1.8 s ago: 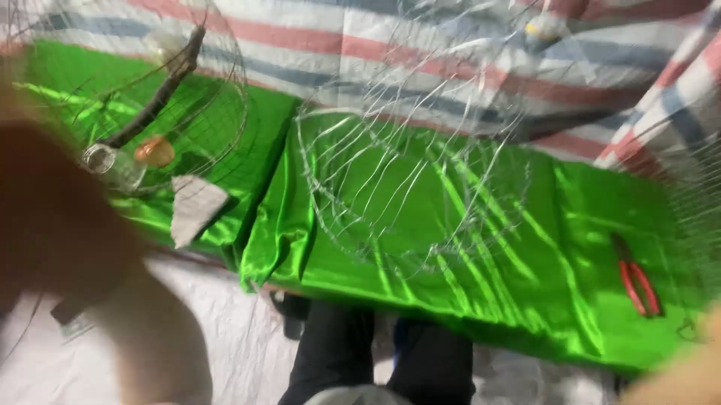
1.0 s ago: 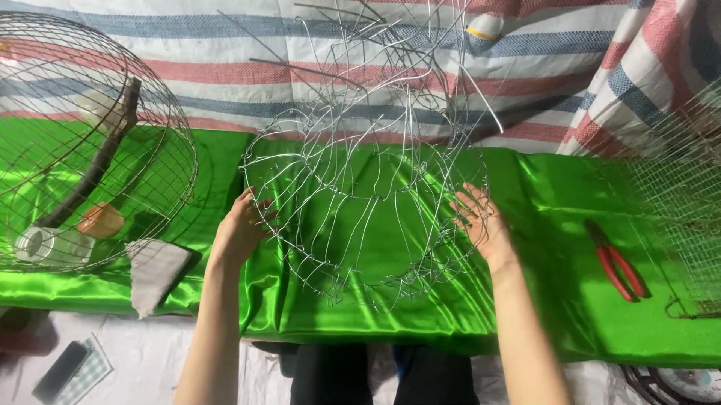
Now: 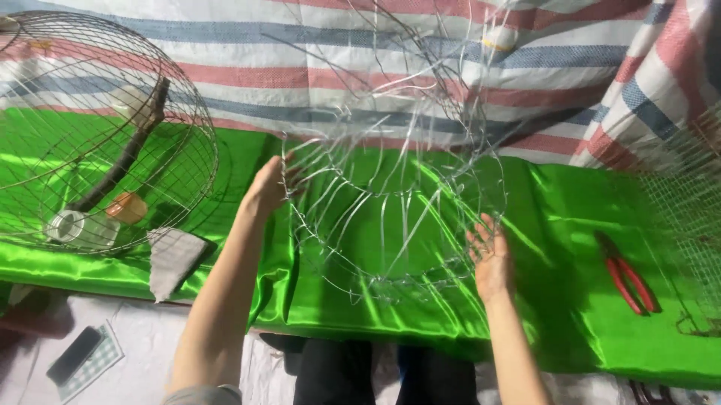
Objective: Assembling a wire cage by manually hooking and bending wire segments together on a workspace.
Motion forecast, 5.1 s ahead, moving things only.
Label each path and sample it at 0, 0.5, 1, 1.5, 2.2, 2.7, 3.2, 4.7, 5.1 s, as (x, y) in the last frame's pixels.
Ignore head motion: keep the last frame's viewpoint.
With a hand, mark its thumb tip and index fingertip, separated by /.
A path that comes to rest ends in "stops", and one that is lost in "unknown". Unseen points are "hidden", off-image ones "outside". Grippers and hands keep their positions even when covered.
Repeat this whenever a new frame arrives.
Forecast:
silver wire cage frame: (394, 169) (396, 175) (391, 176) (395, 178) (395, 178) (395, 178) (395, 178) (391, 179) (384, 184)
long silver wire strand: hidden hidden hidden (492, 151) (447, 150) (412, 144) (407, 154) (407, 149) (403, 158)
left hand: (289, 154)/(293, 152) (290, 113)/(294, 109) (273, 121)/(270, 114) (315, 222)/(315, 203) (390, 261)/(397, 257) (380, 257)/(383, 243) (351, 307)/(356, 285) (364, 305)/(366, 294) (364, 313)/(361, 283)
right hand: (500, 223)/(486, 214) (519, 186)/(501, 178) (525, 192)/(504, 185) (507, 223)/(506, 212) (411, 213)/(405, 204) (391, 198)/(385, 193) (394, 186)/(391, 188) (397, 179)/(391, 177) (394, 197)/(391, 177)

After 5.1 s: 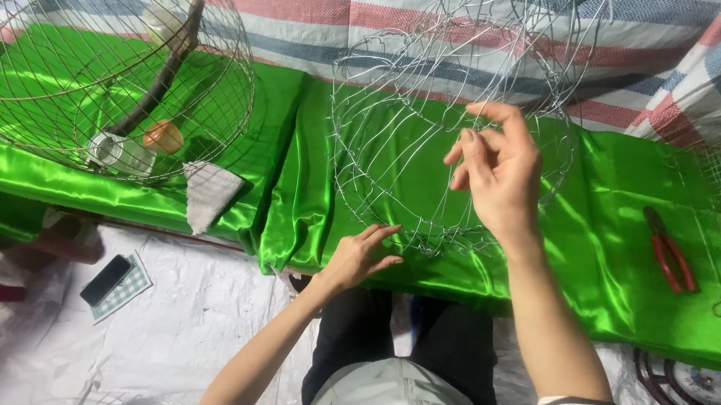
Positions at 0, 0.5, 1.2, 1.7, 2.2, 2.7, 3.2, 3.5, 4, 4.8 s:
long silver wire strand: (487, 90) (487, 89) (487, 90) (484, 100) (491, 133) (483, 140) (480, 144) (480, 144) (479, 144) (480, 151)
left hand: (401, 260)/(400, 231) (401, 259)/(402, 238) (399, 259)/(400, 242) (401, 253)/(403, 254) (409, 249)/(416, 242) (408, 239)/(414, 238) (413, 233)/(414, 227) (413, 234)/(413, 235) (414, 234)/(413, 237) (404, 240)/(413, 229)
right hand: (468, 134)/(467, 112) (465, 130)/(463, 106) (467, 131)/(464, 107) (458, 156)/(460, 125) (459, 212)/(475, 181) (431, 223)/(432, 199) (430, 227)/(427, 221) stops

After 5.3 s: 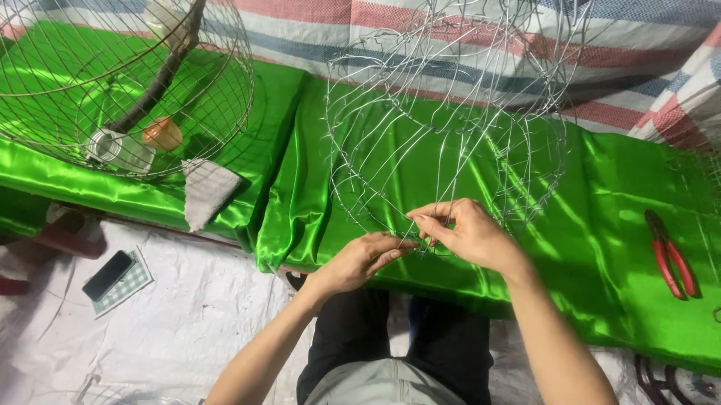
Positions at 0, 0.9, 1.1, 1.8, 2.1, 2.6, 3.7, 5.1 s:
left hand: (401, 253)/(413, 249) (403, 246)/(398, 258) (400, 239)/(420, 236) (408, 238)/(423, 244) (410, 240)/(423, 246) (412, 240)/(424, 250) (399, 238)/(411, 220) (394, 253)/(395, 247)

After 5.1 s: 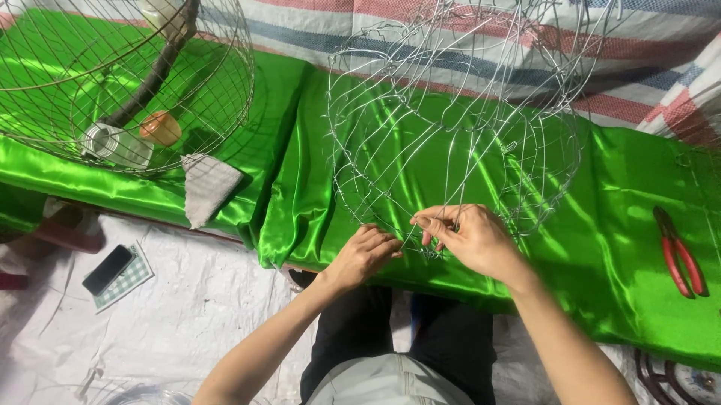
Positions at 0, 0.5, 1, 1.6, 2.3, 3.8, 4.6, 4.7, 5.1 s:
long silver wire strand: (482, 155) (480, 151) (483, 154) (484, 150) (482, 151) (512, 152) (569, 193) (572, 243) (433, 311)
left hand: (400, 252)/(400, 246) (400, 253)/(398, 247) (398, 253)/(399, 249) (401, 252)/(402, 253) (403, 247)/(389, 257) (415, 238)/(421, 234) (412, 210)/(423, 221) stops
right hand: (422, 219)/(420, 225) (421, 214)/(422, 235) (423, 229)/(416, 220) (422, 227)/(417, 220) (422, 219)/(419, 215) (443, 232)/(455, 186) (474, 227)/(463, 232) (478, 248)/(466, 264) (430, 319)/(421, 300)

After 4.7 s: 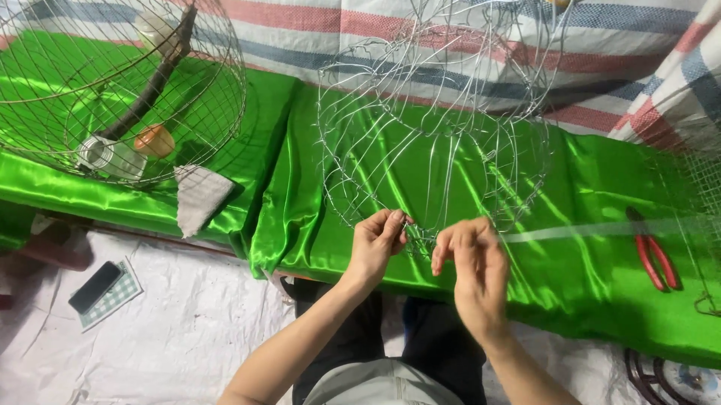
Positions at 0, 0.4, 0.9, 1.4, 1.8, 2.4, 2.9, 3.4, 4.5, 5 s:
long silver wire strand: (546, 234) (422, 306) (410, 276) (401, 266) (400, 261) (395, 273) (397, 262) (393, 259) (393, 274) (394, 286)
left hand: (400, 214)/(410, 224) (397, 214)/(406, 224) (398, 208)/(406, 217) (400, 208)/(406, 221) (401, 208)/(406, 218) (398, 213)/(404, 221) (395, 210)/(392, 222) (416, 217)/(405, 227) (408, 214)/(401, 225) (396, 209)/(404, 224)
right hand: (460, 240)/(450, 256) (419, 314)/(410, 296) (390, 278)/(388, 265) (382, 265)/(390, 256) (385, 260)/(389, 252) (390, 282)/(400, 271) (395, 262)/(382, 276) (393, 251)/(377, 271) (387, 274)/(384, 303) (388, 291)/(392, 310)

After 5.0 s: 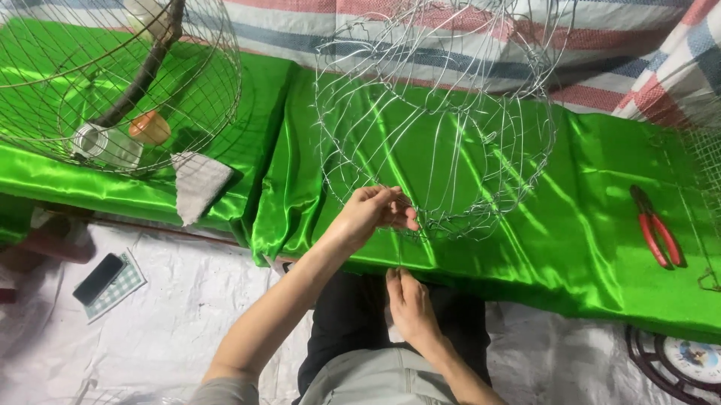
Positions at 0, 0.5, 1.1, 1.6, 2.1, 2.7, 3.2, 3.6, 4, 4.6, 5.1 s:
long silver wire strand: (398, 268) (398, 263) (400, 270) (399, 288) (434, 248) (440, 127) (438, 98) (448, 79) (454, 78) (459, 67) (464, 67)
left hand: (399, 190)/(407, 205) (405, 212)/(411, 198) (408, 195)/(407, 201) (412, 189)/(407, 205) (412, 190)/(409, 179) (416, 193)/(427, 194) (388, 188)/(421, 200) (406, 243)/(412, 229) (387, 240)/(404, 230) (387, 241)/(406, 219) (408, 153)/(414, 142)
right hand: (391, 274)/(396, 293) (385, 270)/(388, 283) (385, 279)/(395, 292) (390, 304)/(403, 318) (434, 256)/(464, 288) (455, 123)/(513, 105) (451, 91)/(511, 74) (476, 63)/(499, 67) (506, 34)/(510, 60) (516, 10)/(511, 45) (501, 6)/(483, 13)

